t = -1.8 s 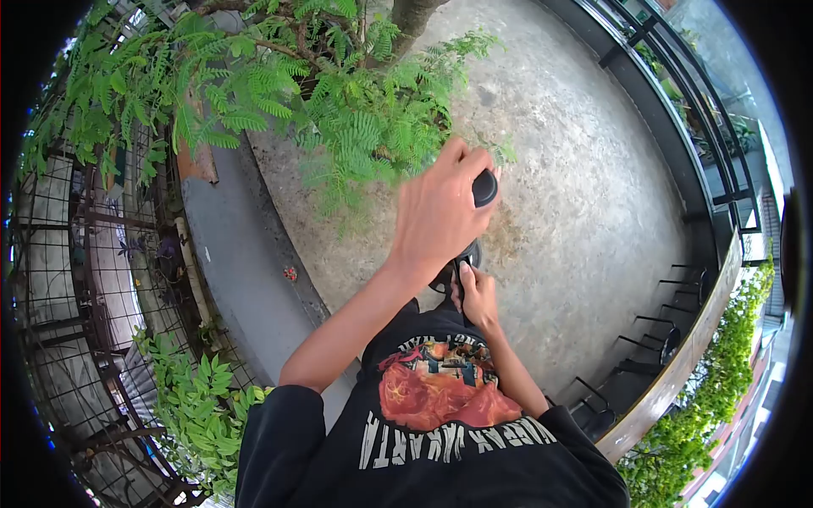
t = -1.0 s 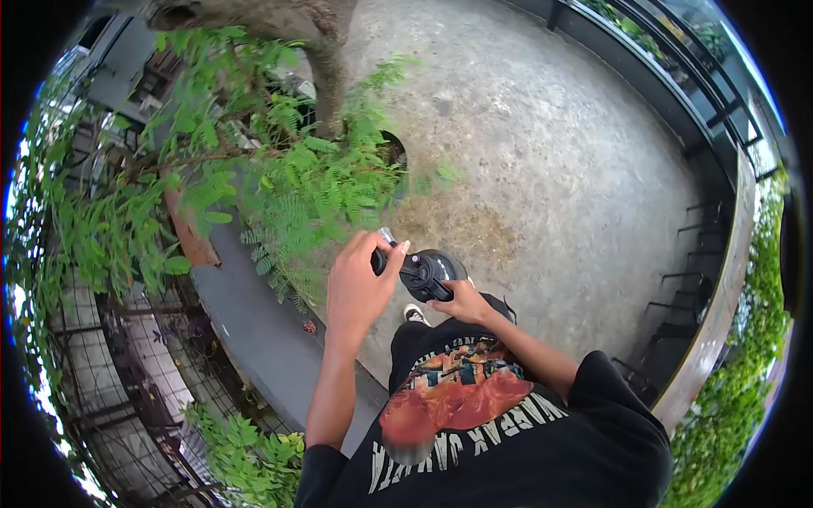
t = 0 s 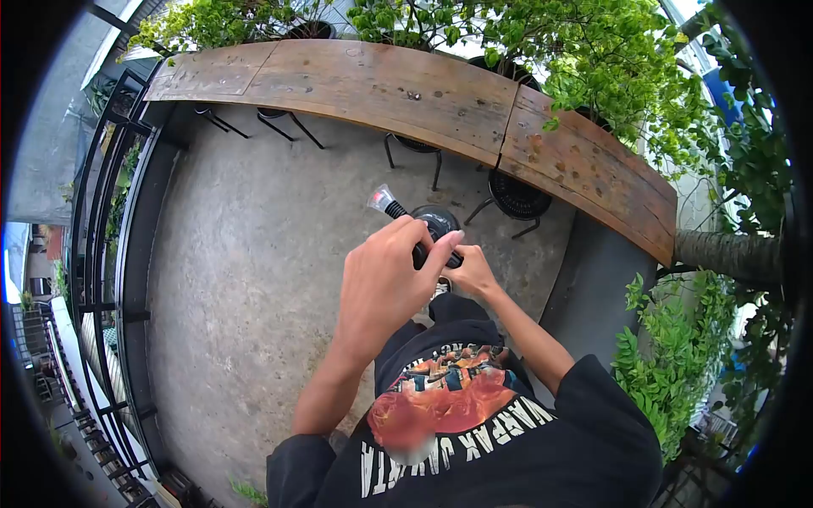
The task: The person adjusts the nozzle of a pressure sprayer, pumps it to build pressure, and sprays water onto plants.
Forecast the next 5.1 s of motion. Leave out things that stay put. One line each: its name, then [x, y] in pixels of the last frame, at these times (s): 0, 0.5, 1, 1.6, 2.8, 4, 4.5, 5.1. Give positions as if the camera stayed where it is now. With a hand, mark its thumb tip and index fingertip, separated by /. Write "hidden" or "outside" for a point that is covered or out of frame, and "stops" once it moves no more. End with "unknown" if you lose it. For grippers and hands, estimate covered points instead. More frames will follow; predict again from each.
black pump pressure sprayer: [433, 230] [442, 81] [447, 65] [456, 58] [458, 60] [448, 73] [438, 69] [274, 123]
left hand: [455, 238]/[424, 253] [464, 16]/[436, 29] [466, 26]/[453, 44] outside/[451, 16] [459, 4]/[449, 23] [387, 107]/[380, 123] [397, 269]/[399, 277] [362, 298]/[369, 299]
right hand: [441, 267]/[447, 258] [434, 102]/[439, 107] [442, 100]/[445, 103] [444, 95]/[445, 98] [457, 86]/[449, 98] [463, 80]/[451, 96] [454, 67]/[453, 87] [297, 91]/[285, 109]

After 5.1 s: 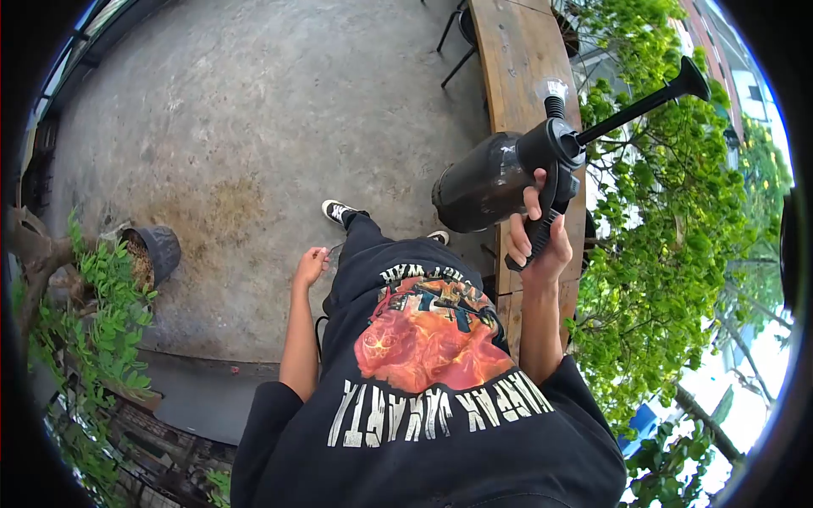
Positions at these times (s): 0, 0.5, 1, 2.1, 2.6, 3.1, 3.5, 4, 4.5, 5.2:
black pump pressure sprayer: [518, 165] [231, 86] [117, 81] [98, 199] [83, 204] [54, 174] hidden hidden hidden hidden
left hand: [324, 248]/[326, 252] [278, 254]/[283, 256] [297, 257]/[303, 257] [262, 259]/[265, 253] [255, 248]/[258, 244] [220, 148]/[228, 149] [232, 100]/[234, 100] [236, 44]/[238, 42] [144, 68]/[148, 66] [117, 110]/[120, 108]
right hand: [572, 218]/[538, 172] [272, 91]/[261, 84] unknown

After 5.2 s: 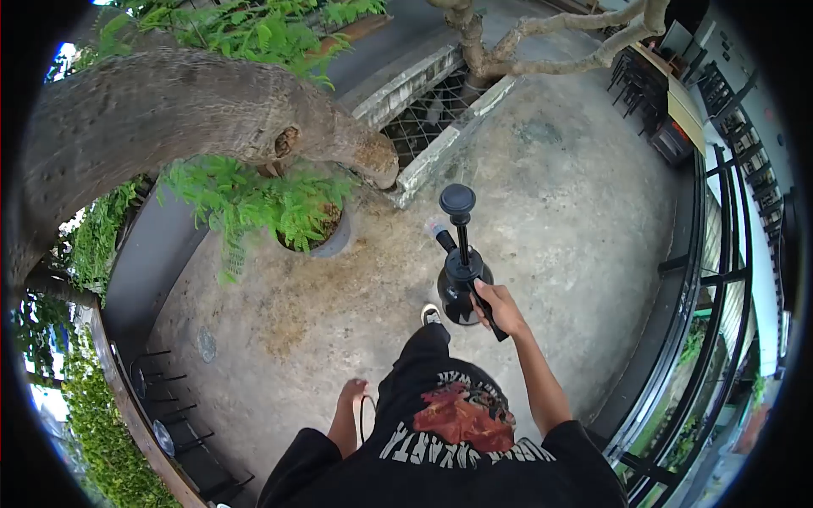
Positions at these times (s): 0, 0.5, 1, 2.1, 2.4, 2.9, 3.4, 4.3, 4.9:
black pump pressure sprayer: [464, 273] [469, 170] [469, 116] [443, 11] outside outside outside outside outside
left hand: [364, 380]/[368, 382] [416, 285]/[418, 288] [497, 298]/[491, 300] [543, 203]/[544, 209] [561, 189]/[560, 192] [519, 217]/[519, 218] [520, 224]/[521, 225] [476, 195]/[476, 197] [487, 212]/[486, 215]
right hand: [480, 280]/[476, 307] [479, 170]/[488, 191] [474, 114]/[487, 128] outside/[450, 11] outside outside outside outside outside

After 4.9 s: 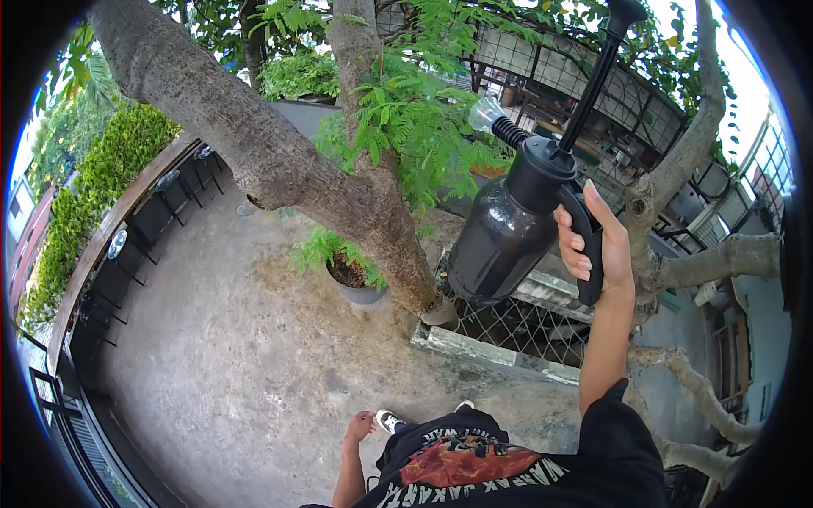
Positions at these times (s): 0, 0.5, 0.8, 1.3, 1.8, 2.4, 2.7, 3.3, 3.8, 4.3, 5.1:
black pump pressure sprayer: [521, 207] [440, 335] [425, 402] [422, 424] stops
left hand: [372, 413]/[374, 414] [431, 379]/[417, 363] [444, 407]/[412, 408] [433, 436]/[415, 432] [435, 445]/[417, 438] [433, 446]/[417, 438] [436, 444]/[417, 438] [439, 442]/[419, 438] stops
right hand: [596, 180]/[571, 223] [449, 366]/[456, 365] [435, 427]/[432, 418] [442, 439]/[437, 432] [426, 437]/[432, 439] [423, 430]/[426, 436] [435, 432]/[437, 441] [435, 429]/[435, 436] [438, 432]/[438, 439] [432, 431]/[436, 439] [429, 426]/[431, 431]

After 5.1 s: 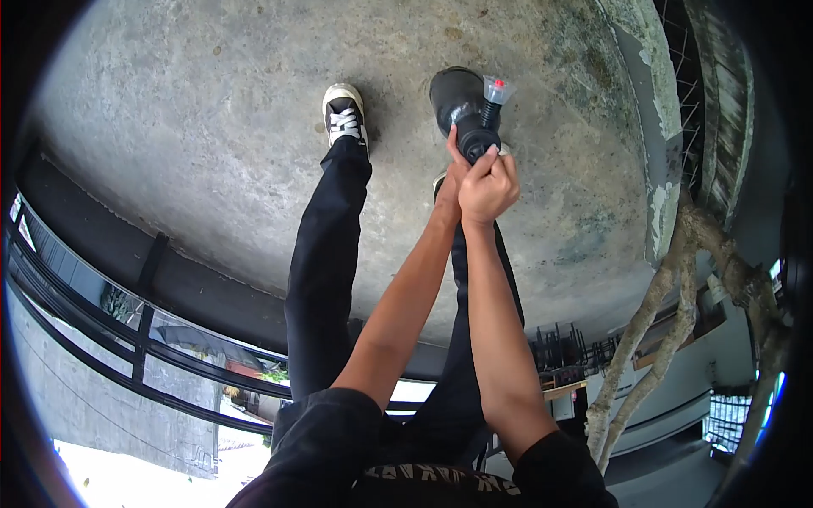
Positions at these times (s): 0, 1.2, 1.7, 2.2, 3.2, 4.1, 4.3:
black pump pressure sprayer: [466, 118] [469, 111] [477, 112] [486, 114] [489, 109] [485, 106] [483, 104]
left hand: [486, 179]/[447, 138] [480, 158]/[450, 123] [488, 165]/[458, 121] [498, 163]/[500, 123] stops
right hand: [493, 150]/[484, 164] [492, 152]/[481, 171] [512, 163]/[499, 178] [540, 228]/[520, 250] [527, 156]/[510, 169] [551, 192]/[518, 229] [521, 169]/[506, 190]

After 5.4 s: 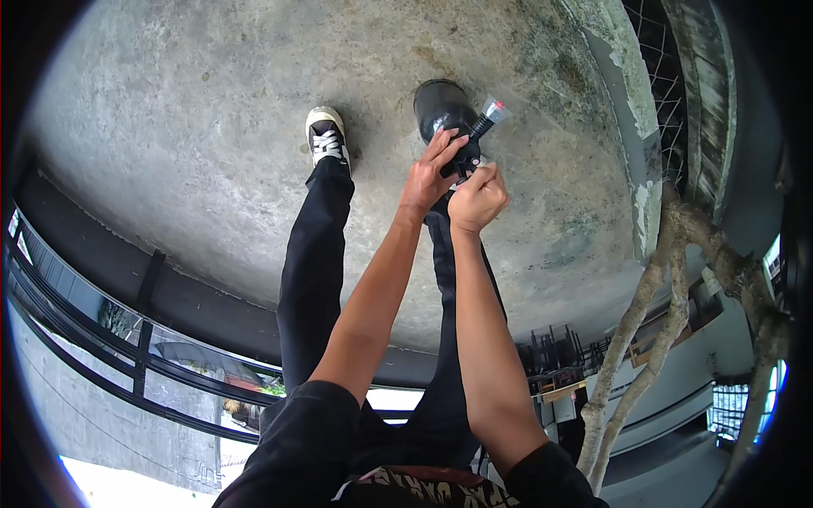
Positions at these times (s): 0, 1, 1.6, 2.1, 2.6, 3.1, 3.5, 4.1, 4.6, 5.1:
right hand: [485, 164]/[470, 177] [498, 168]/[479, 179] [512, 184]/[488, 200] [506, 185]/[481, 202] [491, 148]/[477, 161] [526, 217]/[496, 235] [500, 171]/[481, 182] [505, 172]/[488, 189] [503, 172]/[483, 186] [491, 147]/[476, 162]

